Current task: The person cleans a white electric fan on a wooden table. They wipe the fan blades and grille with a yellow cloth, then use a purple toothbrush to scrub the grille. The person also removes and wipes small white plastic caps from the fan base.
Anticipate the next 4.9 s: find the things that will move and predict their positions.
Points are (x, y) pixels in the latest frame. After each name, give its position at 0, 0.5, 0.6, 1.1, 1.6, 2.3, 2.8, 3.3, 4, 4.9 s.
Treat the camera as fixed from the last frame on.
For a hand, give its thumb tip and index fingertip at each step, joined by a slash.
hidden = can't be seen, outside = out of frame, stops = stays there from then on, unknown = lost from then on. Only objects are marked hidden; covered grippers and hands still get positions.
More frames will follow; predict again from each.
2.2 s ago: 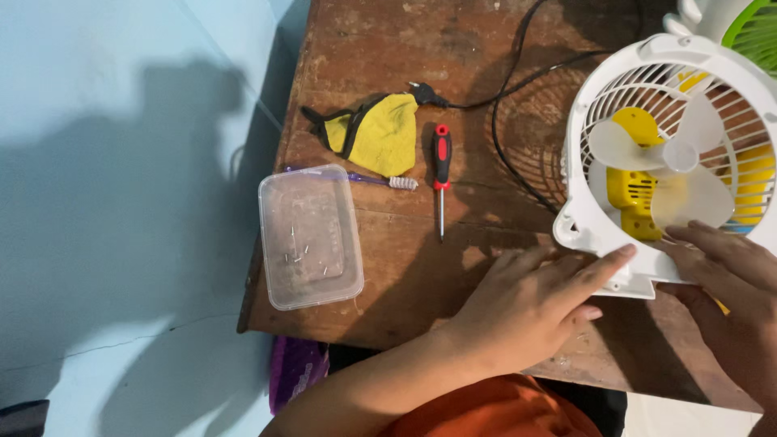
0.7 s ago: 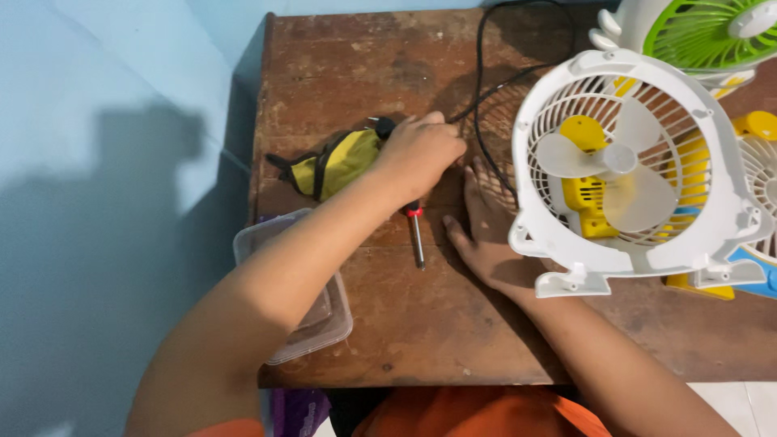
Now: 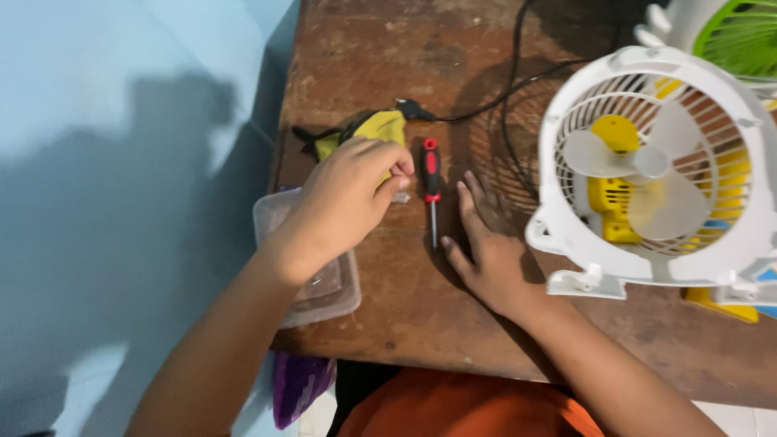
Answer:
white electric fan: (653, 172) (653, 172) (653, 172) (653, 172) (653, 172) (655, 183) (631, 188) (627, 187) (625, 186) (622, 182)
red and black screwdriver: (431, 188) (431, 188) (431, 188) (429, 192) (456, 200) (461, 215) (518, 274) (522, 277) (522, 279) (511, 280)
left hand: (408, 180)/(405, 168) (306, 263)/(291, 246) (308, 264)/(292, 248) (391, 252)/(384, 240) (426, 228)/(457, 192) (449, 239)/(446, 204) (500, 289)/(524, 253) (508, 293)/(532, 256) (510, 293)/(533, 257) (497, 294)/(519, 256)
right hand: (448, 240)/(464, 181) (438, 262)/(435, 207) (438, 260)/(433, 209) (457, 238)/(466, 234) (501, 240)/(496, 250) (592, 268)/(526, 266) (576, 273)/(529, 242) (579, 272)/(530, 239) (581, 273)/(533, 240) (589, 275)/(529, 241)

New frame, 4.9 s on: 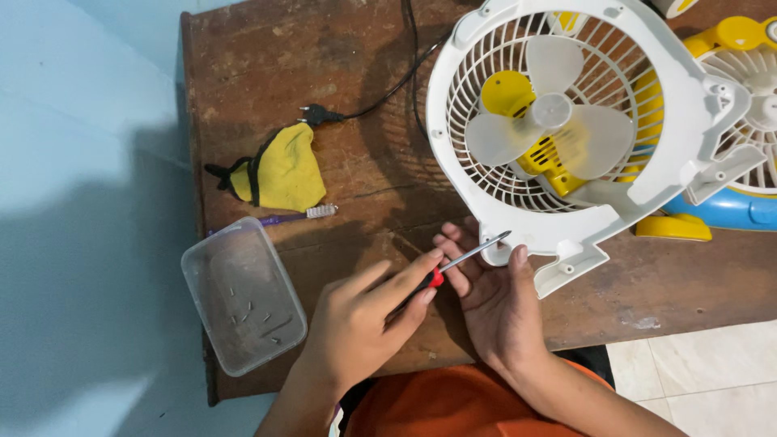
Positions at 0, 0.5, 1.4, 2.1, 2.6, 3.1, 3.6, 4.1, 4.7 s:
red and black screwdriver: (436, 277) (382, 271) (239, 277) (221, 299) (235, 295) (234, 291) (212, 296) stops
yellow cloth with black trim: (278, 170) (278, 170) (278, 170) (278, 170) (278, 170) (278, 170) (288, 176) (316, 158) (305, 215)
purple toothbrush: (274, 221) (274, 221) (274, 221) (268, 227) (255, 212) stops
left hand: (429, 294)/(437, 249) (372, 298)/(361, 255) (187, 324)/(182, 299) (186, 349)/(162, 323) (208, 335)/(184, 316) (192, 333)/(181, 315) (168, 328)/(145, 312) (199, 272)/(158, 243) (261, 316)/(213, 214)
right hand: (525, 245)/(468, 220) (487, 266)/(422, 235) (266, 316)/(260, 301) (307, 248)/(289, 221) (300, 250)/(294, 230) (299, 229)/(291, 212) (305, 221)/(293, 202) (328, 164)/(334, 157) (328, 294)/(328, 269)

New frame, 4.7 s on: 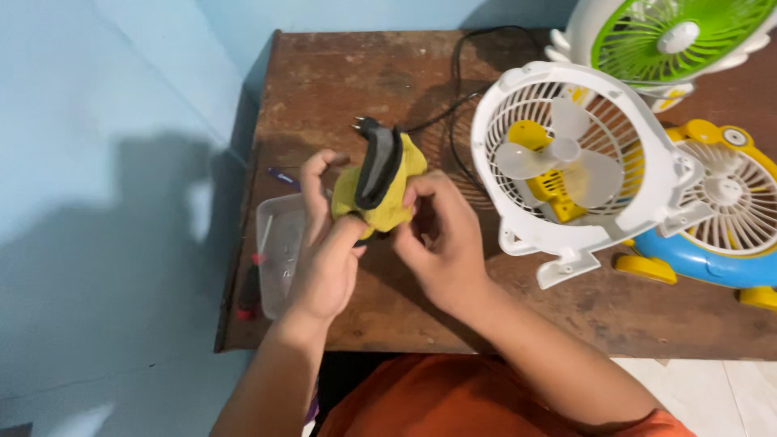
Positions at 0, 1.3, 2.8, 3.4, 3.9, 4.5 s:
white electric fan: (573, 168) (547, 169) (533, 176) stops
yellow cloth with black trim: (378, 182) (482, 174) (726, 183) (730, 195) (717, 207) (677, 224)
left hand: (363, 213)/(345, 147) (490, 186)/(470, 154) (682, 194)/(692, 178) (674, 203)/(695, 187) (665, 219)/(691, 200) (628, 231)/(661, 223)
right hand: (397, 224)/(406, 199) (693, 183)/(700, 172) (709, 210)/(687, 164) (708, 211)/(683, 168) (704, 206)/(681, 162) (705, 212)/(680, 169)

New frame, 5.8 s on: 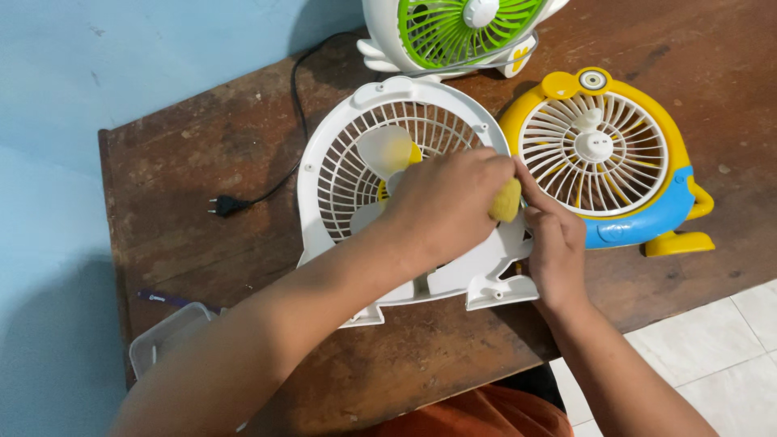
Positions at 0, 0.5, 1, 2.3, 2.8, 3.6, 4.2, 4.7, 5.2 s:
white electric fan: (407, 194) (414, 193) (410, 189) (401, 195) (404, 193) (405, 211) (413, 212) (413, 207) (409, 206)
yellow cloth with black trim: (505, 200) (513, 207) (515, 212) (514, 202) (506, 220) (487, 251) (452, 140) (464, 132) (461, 133)
left hand: (488, 204)/(504, 184) (489, 208)/(509, 186) (497, 216)/(501, 198) (494, 209)/(498, 184) (481, 222)/(494, 198) (480, 265)/(490, 235) (430, 135)/(439, 120) (440, 134)/(456, 100) (440, 147)/(462, 110)
right hand: (540, 214)/(519, 170) (544, 215)/(524, 170) (548, 208)/(518, 166) (541, 214)/(516, 173) (537, 214)/(515, 171) (483, 119)/(457, 125) (490, 132)/(452, 118) (504, 127)/(462, 121) (494, 126)/(463, 120)

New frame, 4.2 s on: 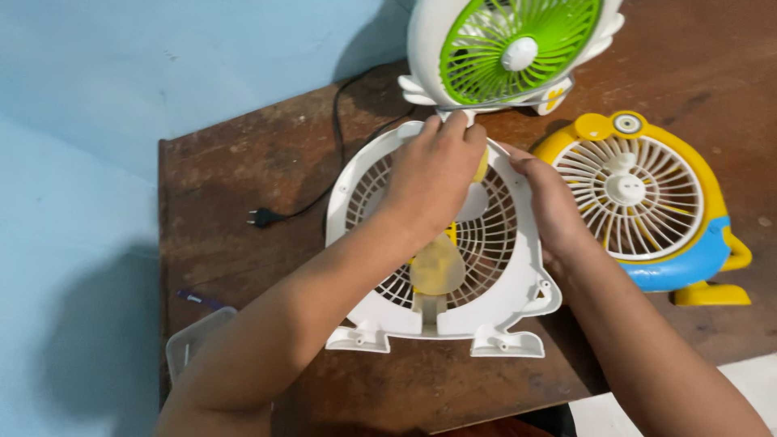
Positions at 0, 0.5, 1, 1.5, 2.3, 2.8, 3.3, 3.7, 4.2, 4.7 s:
yellow cloth with black trim: (480, 164) (491, 158) (488, 159) (493, 176) (485, 156) (493, 167) (450, 176) (419, 193) (417, 252) (435, 256)
left hand: (458, 159)/(468, 144) (468, 159)/(485, 128) (467, 171)/(490, 137) (471, 187)/(501, 153) (466, 172)/(483, 136) (477, 177)/(486, 149) (464, 197)/(452, 151) (423, 216)/(422, 165) (419, 283)/(419, 225) (416, 277)/(426, 234)
right hand: (518, 158)/(481, 142) (533, 153)/(491, 145) (522, 152)/(492, 143) (523, 155)/(492, 146) (525, 154)/(489, 142) (528, 149)/(496, 149) (519, 151)/(507, 125) (489, 196)/(468, 169) (456, 214)/(440, 171) (463, 212)/(456, 193)

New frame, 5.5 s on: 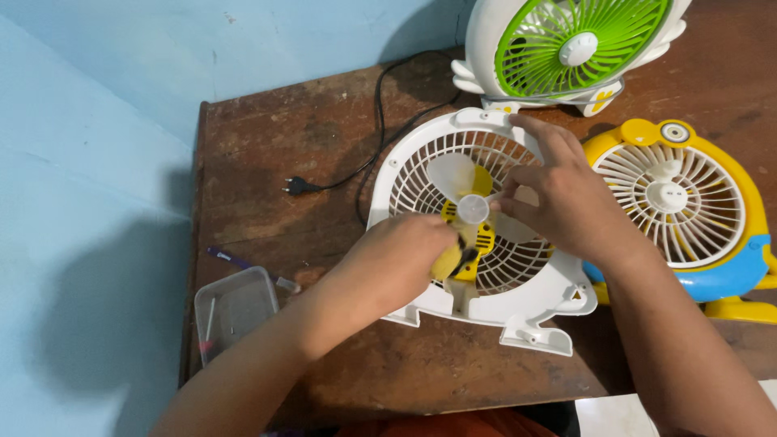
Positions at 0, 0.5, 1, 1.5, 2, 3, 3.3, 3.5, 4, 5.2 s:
yellow cloth with black trim: (452, 257) (451, 259) (439, 246) (443, 239) (443, 240) (440, 235) (442, 217) (473, 236) (464, 239) (448, 243)
left hand: (417, 258)/(444, 251) (417, 258)/(439, 250) (412, 249)/(437, 235) (426, 249)/(441, 227) (430, 249)/(441, 229) (427, 243)/(439, 221) (427, 234)/(446, 198) (462, 258)/(477, 210) (439, 253)/(460, 215) (429, 246)/(437, 237)
right hand: (499, 209)/(506, 190) (499, 211)/(508, 194) (498, 216)/(505, 198) (501, 217)/(505, 195) (501, 216)/(506, 196) (501, 216)/(504, 197) (498, 215)/(507, 203) (507, 195)/(503, 178) (498, 209)/(503, 166) (497, 220)/(513, 200)

